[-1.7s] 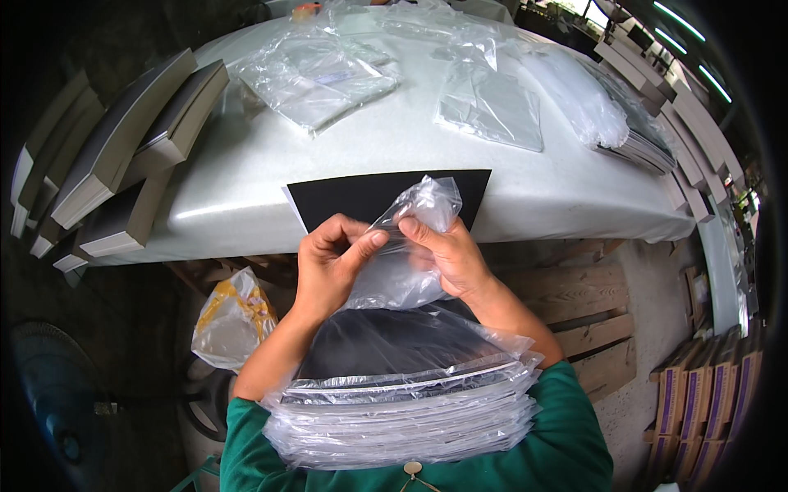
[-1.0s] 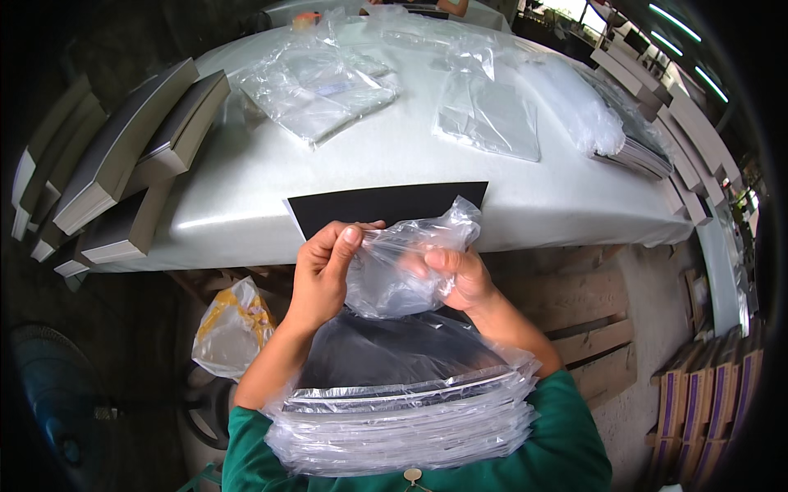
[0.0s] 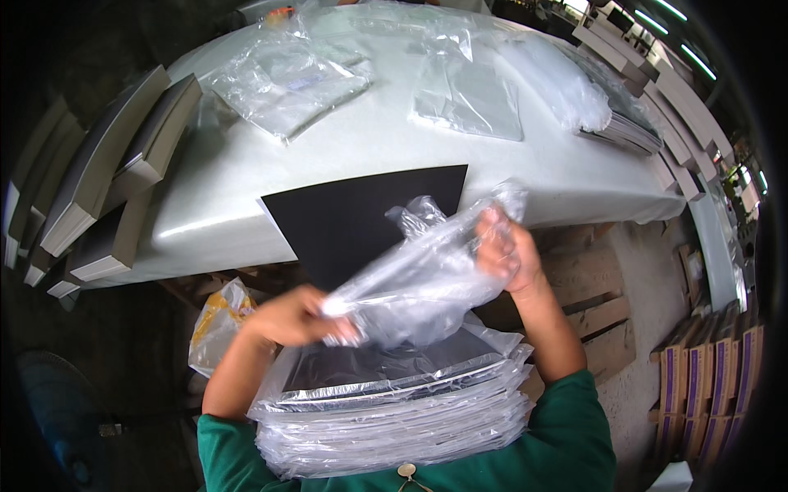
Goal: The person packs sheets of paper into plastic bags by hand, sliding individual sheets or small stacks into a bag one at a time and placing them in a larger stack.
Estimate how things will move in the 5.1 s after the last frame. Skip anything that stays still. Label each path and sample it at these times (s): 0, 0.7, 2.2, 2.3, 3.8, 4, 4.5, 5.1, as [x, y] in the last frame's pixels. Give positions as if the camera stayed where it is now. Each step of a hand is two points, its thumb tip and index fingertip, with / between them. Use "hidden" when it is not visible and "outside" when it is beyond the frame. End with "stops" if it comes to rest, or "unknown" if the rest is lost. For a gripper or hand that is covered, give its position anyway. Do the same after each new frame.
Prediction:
bunch of clear plastic bags: [421, 221] [462, 264] [420, 238] [415, 236] [434, 246] [461, 248] [453, 257] [487, 276]
clear plastic bag: [419, 280] [343, 226] [388, 336] stops
clear plastic bag: hidden hidden hidden hidden [355, 256] [395, 269] [358, 214] [378, 281]
black and white paper sheet: [363, 224] [361, 259] [388, 336] stops
black and white paper sheet: hidden hidden [336, 210] [336, 210] [336, 210] [336, 210] [359, 251] [378, 283]
left hand: [329, 315]/[332, 314] [255, 236]/[259, 195] [399, 248]/[393, 242] [396, 239]/[392, 237] [255, 241]/[285, 240] [308, 265]/[330, 271] [265, 231]/[267, 213] [303, 293]/[310, 289]
right hand: [498, 217]/[485, 236] [478, 200]/[453, 161] [431, 201]/[382, 181] [424, 201]/[380, 183] [460, 263]/[440, 250] [489, 248]/[459, 221] [491, 188]/[482, 155] [447, 277]/[441, 274]

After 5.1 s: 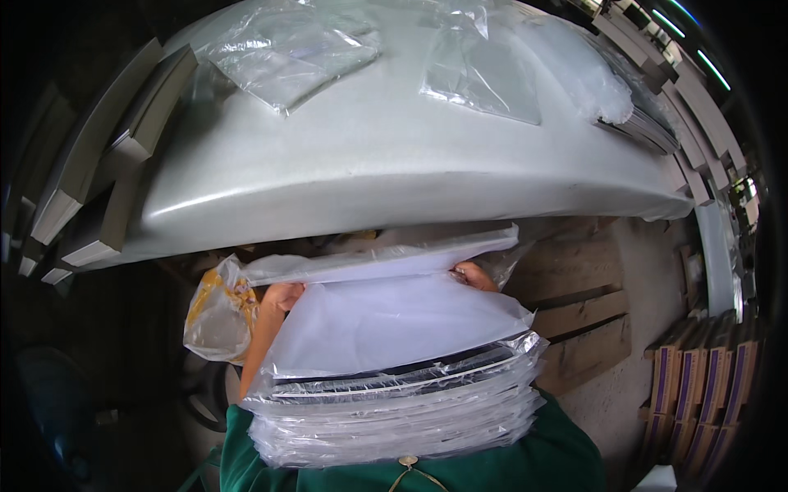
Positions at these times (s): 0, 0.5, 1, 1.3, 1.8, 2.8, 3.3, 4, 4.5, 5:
stack of bagged sheets: [396, 384] [396, 384] [388, 348] [337, 327] [336, 294] [376, 320] [644, 83] [625, 77] [627, 77] [632, 76]
bunch of clear plastic bags: [499, 263] [512, 246] [499, 306] [482, 363] hidden hidden [655, 303] [698, 196] [648, 129] [649, 126]
clear plastic bag: [384, 258] [391, 313] hidden hidden hidden hidden hidden hidden hidden hidden
black and white paper sheet: [384, 261] [391, 313] hidden hidden hidden hidden hidden hidden hidden hidden
left hand: [305, 266]/[312, 262] [249, 306]/[275, 271] [303, 368]/[288, 332] [216, 414]/[203, 270] [230, 363]/[218, 276] [343, 353]/[335, 328] [570, 112]/[540, 101] [615, 39]/[609, 46] [621, 44]/[605, 62] [645, 90]/[632, 59]
right hand: [457, 261]/[451, 257] [524, 242]/[493, 233] [527, 306]/[482, 274] [546, 300]/[501, 236] [454, 215]/[437, 179] [422, 332]/[432, 307] [698, 199]/[680, 183] [666, 86]/[664, 86] [680, 98]/[664, 92] [682, 95]/[672, 107]

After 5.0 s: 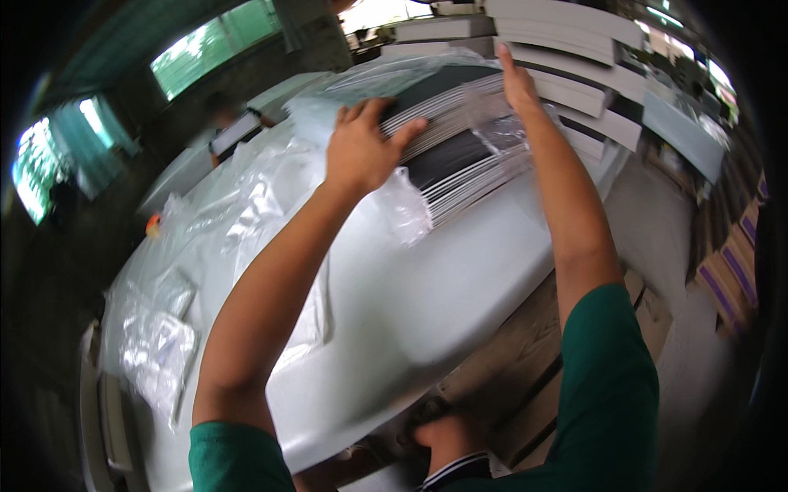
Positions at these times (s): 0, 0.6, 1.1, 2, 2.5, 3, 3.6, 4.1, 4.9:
stack of bagged sheets: [425, 108] [359, 188] stops
bunch of clear plastic bags: [505, 130] [560, 352] outside outside [371, 470] hidden hidden hidden outside
thick stack of black sheets: [93, 437] [93, 437] [93, 433] [255, 460] [280, 450] [315, 444] [301, 451] [305, 454] outside
right hand: [501, 48]/[512, 72] [544, 384]/[547, 374] outside outside/[323, 486] [368, 491]/[348, 456] [381, 478]/[375, 467] [360, 484]/[361, 466] [371, 490]/[364, 463] outside

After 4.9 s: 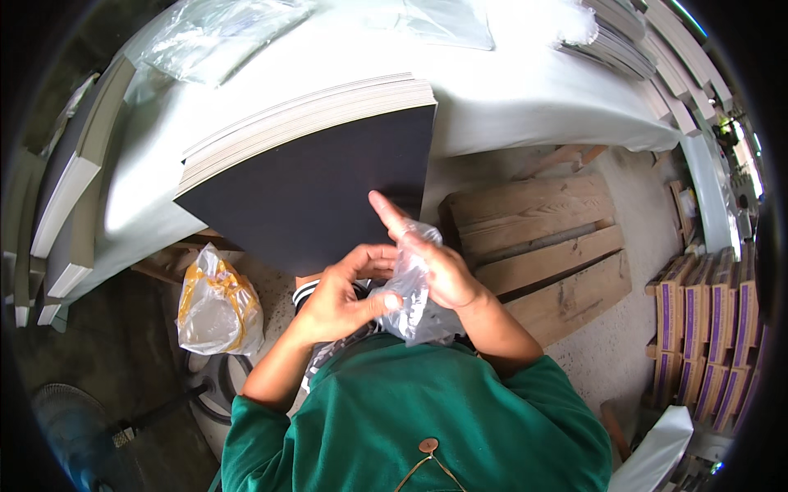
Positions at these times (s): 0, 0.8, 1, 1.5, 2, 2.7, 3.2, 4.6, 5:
bunch of clear plastic bags: [414, 285] [383, 246] [394, 242] [362, 282] [374, 269] [252, 310] [249, 358] hidden hidden
single bagged sheet: hidden hidden hidden hidden hidden hidden [345, 298] [368, 344] [368, 344]
flat bundle of clear plastic bags: [443, 22] [443, 22] [443, 22] [443, 22] [443, 22] [443, 22] [443, 22] [433, 6] [315, 20]
left hand: [398, 292]/[397, 266] [335, 226]/[347, 225] [343, 234]/[346, 236] [304, 277]/[321, 281] [261, 299]/[286, 282] [184, 311]/[205, 242] [233, 334]/[233, 329] [216, 266]/[213, 261] [273, 66]/outside
right hand: [418, 230]/[383, 198] [394, 246]/[382, 246] [400, 242]/[391, 240] [429, 257]/[423, 264] [453, 221]/[433, 234] [456, 157]/[471, 141] [483, 243]/[478, 222] outside outside

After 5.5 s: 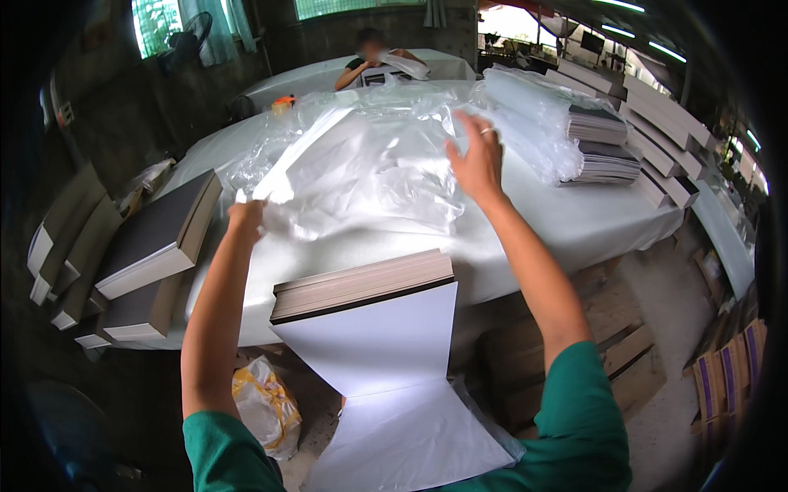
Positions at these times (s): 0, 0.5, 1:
flat bundle of clear plastic bags: [363, 172] [345, 210] [320, 206]
left hand: [259, 189]/[249, 186] [382, 205]/[348, 156] [371, 198]/[380, 168]
right hand: [446, 150]/[452, 126] [407, 239]/[401, 208] [408, 233]/[392, 207]

